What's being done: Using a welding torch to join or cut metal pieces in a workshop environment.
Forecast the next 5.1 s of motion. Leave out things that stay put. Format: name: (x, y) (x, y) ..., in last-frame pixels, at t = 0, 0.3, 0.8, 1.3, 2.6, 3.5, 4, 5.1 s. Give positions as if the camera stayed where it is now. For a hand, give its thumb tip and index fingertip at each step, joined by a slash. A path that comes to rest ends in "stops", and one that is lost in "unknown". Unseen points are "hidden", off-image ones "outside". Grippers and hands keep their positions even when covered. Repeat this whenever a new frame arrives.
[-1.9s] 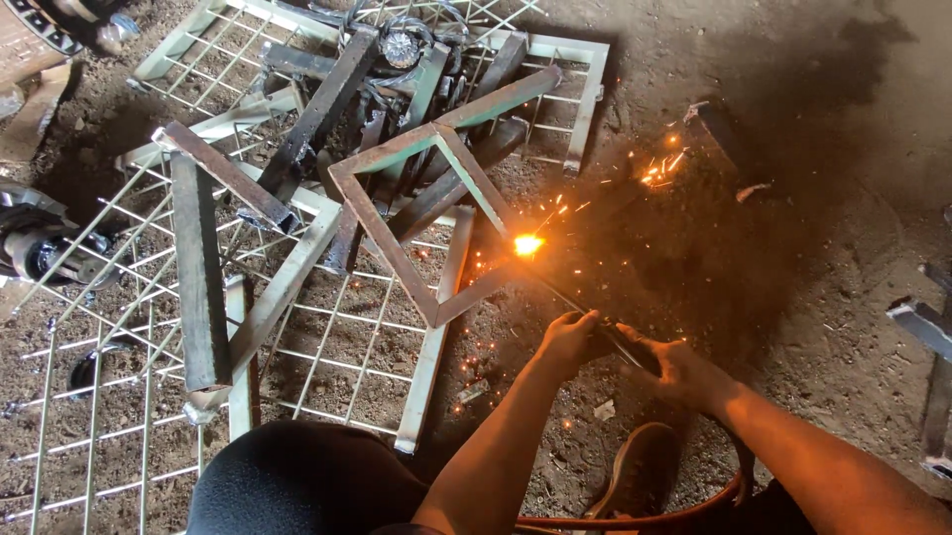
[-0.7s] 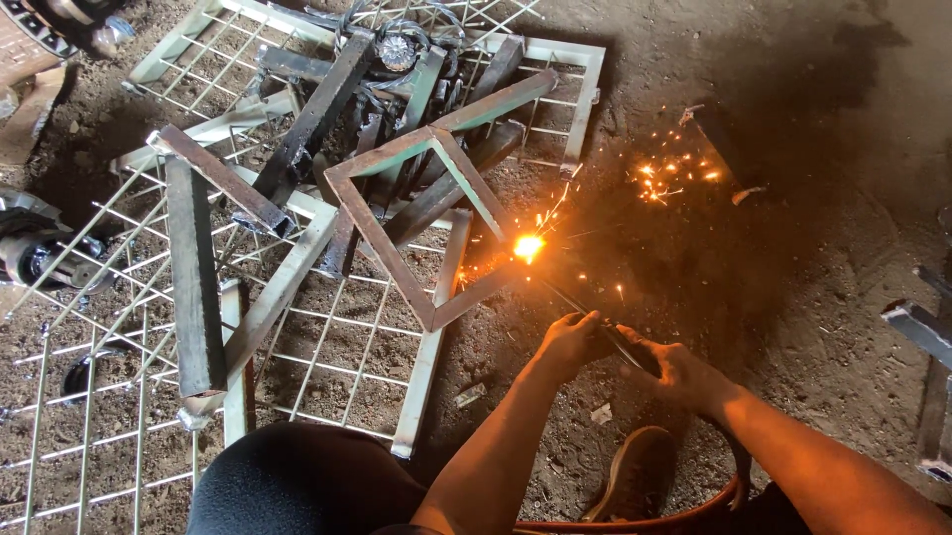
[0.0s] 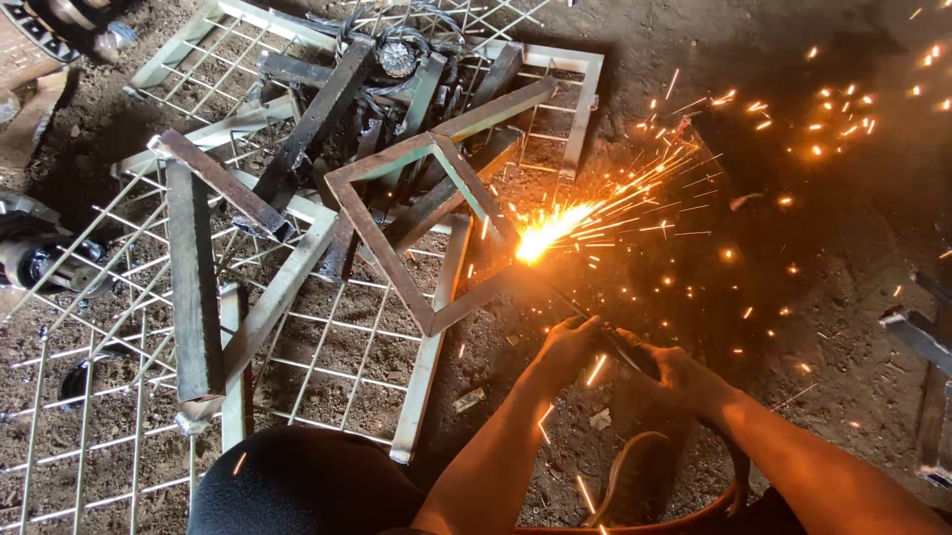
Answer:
gas cutting torch with hose: (598, 327) (599, 327) (597, 327) (597, 321) (557, 318) (557, 316) (560, 289) (496, 197)
left hand: (596, 318)/(604, 325) (599, 318)/(605, 323) (596, 317)/(602, 322) (602, 318)/(602, 314) (577, 327)/(558, 319) (580, 331)/(564, 322) (576, 311)/(564, 307) (497, 198)/(510, 199)
right hand: (624, 375)/(616, 332) (624, 376)/(616, 333) (618, 374)/(617, 337) (621, 367)/(620, 339) (585, 333)/(548, 356) (584, 334)/(551, 356) (582, 323)/(561, 360) (521, 222)/(533, 210)

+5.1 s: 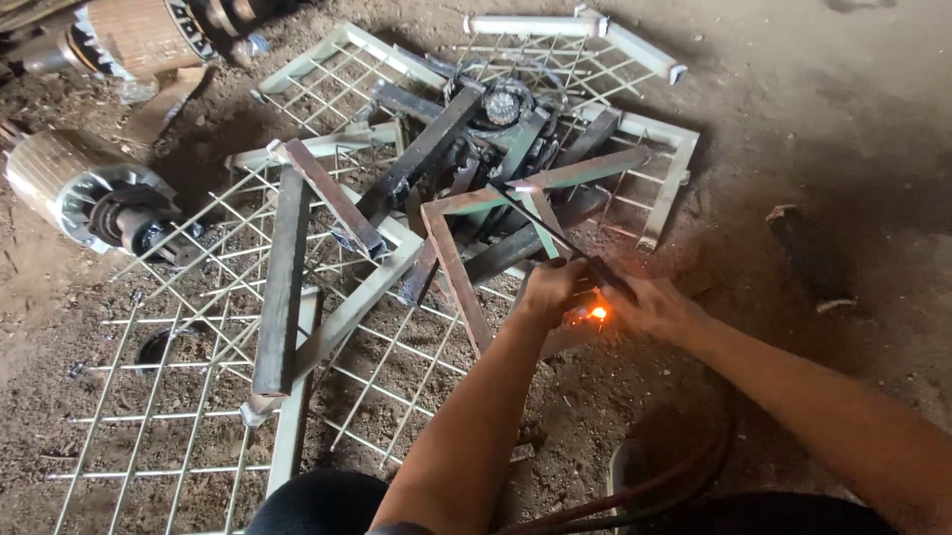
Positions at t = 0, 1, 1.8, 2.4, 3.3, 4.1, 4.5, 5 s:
left hand: (582, 260)/(593, 263) (608, 261)/(612, 262) stops

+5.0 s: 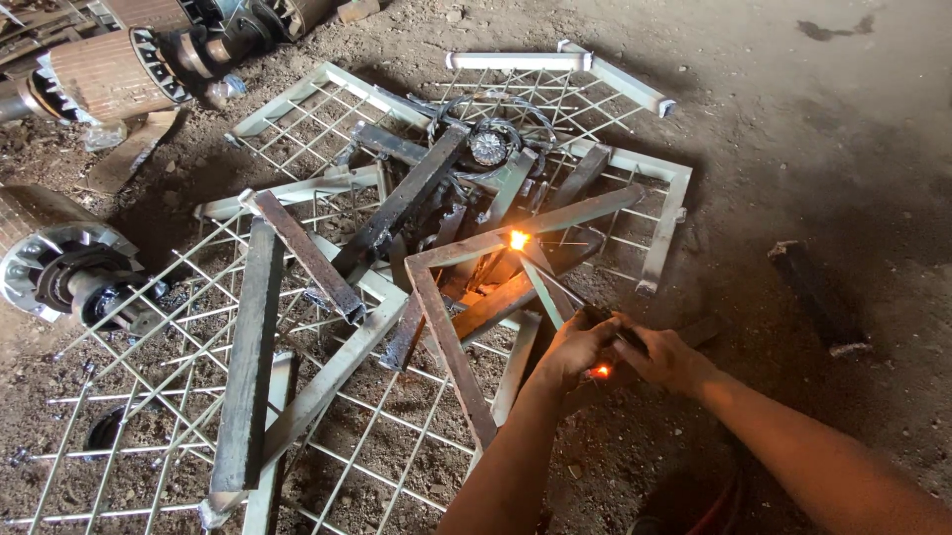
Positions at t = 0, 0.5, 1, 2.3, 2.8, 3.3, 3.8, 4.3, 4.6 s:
right hand: (618, 344)/(614, 318) (618, 345)/(621, 337) (618, 345)/(619, 342) (622, 348)/(620, 328) (622, 349)/(621, 323) (623, 349)/(622, 331) (622, 348)/(622, 325) (623, 347)/(625, 334) (623, 346)/(623, 326)

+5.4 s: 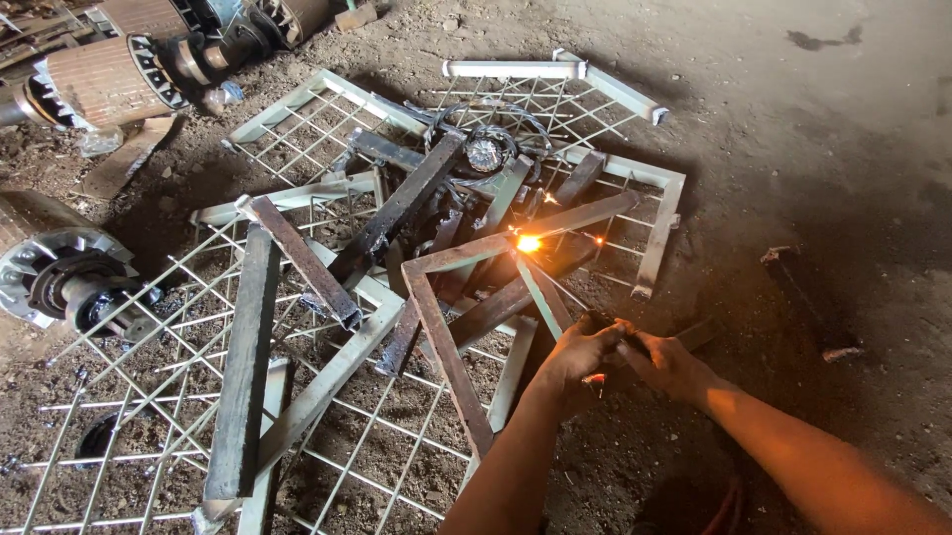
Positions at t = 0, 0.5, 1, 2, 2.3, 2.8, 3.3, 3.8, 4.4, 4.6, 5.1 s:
left hand: (621, 326)/(619, 327) (624, 325)/(621, 326) (626, 324)/(620, 324) (625, 320)/(615, 319) (623, 319)/(618, 319) (607, 318)/(613, 323) (606, 323)/(609, 319) (613, 325)/(612, 320) (608, 321)/(607, 324) (608, 323)/(609, 325) (604, 322)/(599, 320)

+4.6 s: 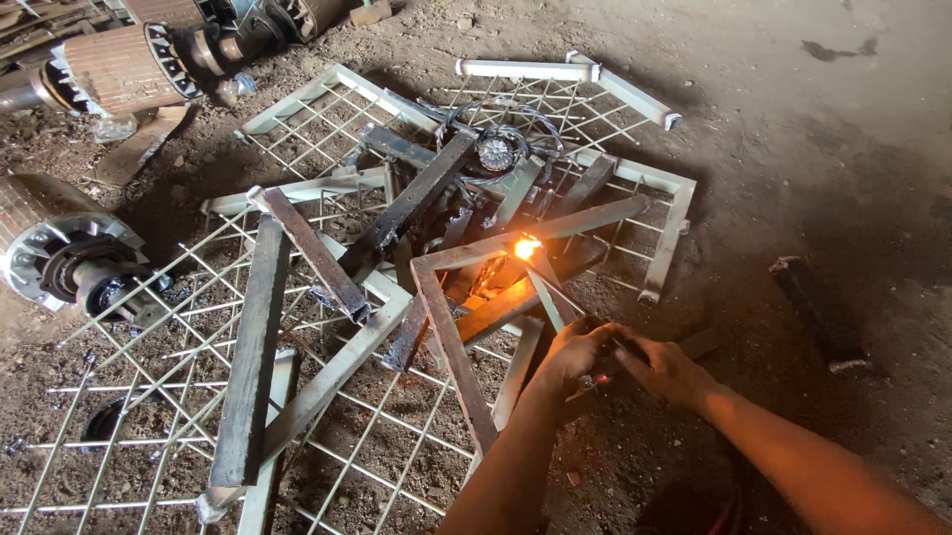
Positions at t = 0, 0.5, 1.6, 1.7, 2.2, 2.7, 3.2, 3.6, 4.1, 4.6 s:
gas cutting torch with hose: (591, 320) (590, 320) (587, 321) (587, 321) (588, 321) (584, 321) (582, 319) (582, 318) (581, 315) (597, 283)
left hand: (614, 326)/(615, 329) (611, 325)/(605, 323) (609, 326)/(610, 326) (609, 326)/(609, 326) (613, 327)/(610, 328) (609, 324)/(611, 326) (608, 324)/(608, 330) (613, 328)/(610, 333) (609, 324)/(610, 327) (609, 302)/(605, 294)
right hand: (619, 355)/(617, 329) (617, 355)/(614, 329) (611, 354)/(611, 332) (611, 354)/(610, 331) (612, 354)/(609, 328) (610, 355)/(609, 331) (609, 356)/(608, 326) (610, 353)/(605, 336) (606, 355)/(605, 323) (621, 315)/(627, 302)

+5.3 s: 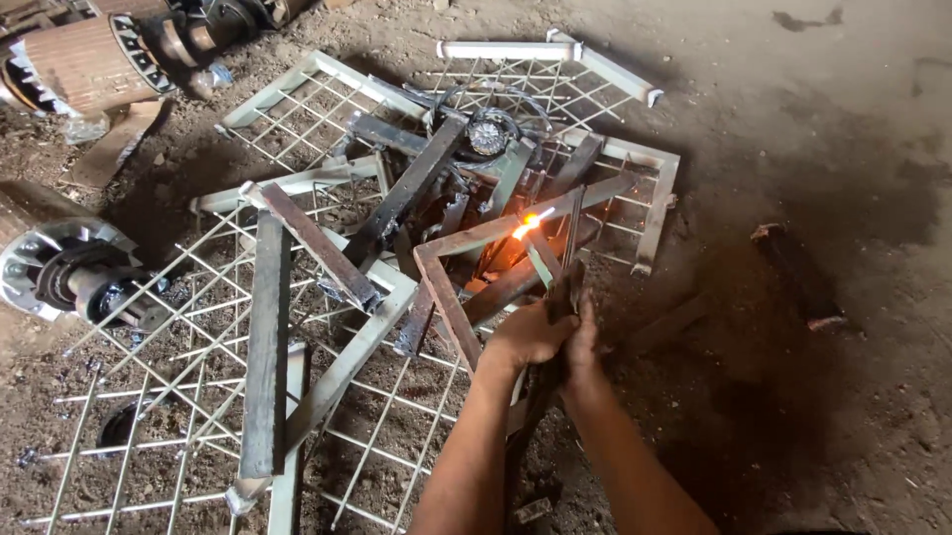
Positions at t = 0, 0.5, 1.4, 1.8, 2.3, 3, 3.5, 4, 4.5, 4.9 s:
left hand: (575, 325)/(559, 316) (563, 329)/(548, 331) (564, 330)/(548, 339) (567, 332)/(546, 332) (566, 332)/(547, 339) (565, 326)/(550, 333) stops
right hand: (588, 295)/(550, 292) (582, 295)/(557, 284) (584, 297)/(551, 292) (589, 297)/(550, 295) (587, 297)/(543, 300) (587, 294)/(565, 276) (587, 291)/(562, 274) (596, 299)/(570, 284) (644, 322)/(613, 308) (584, 292)/(555, 282)

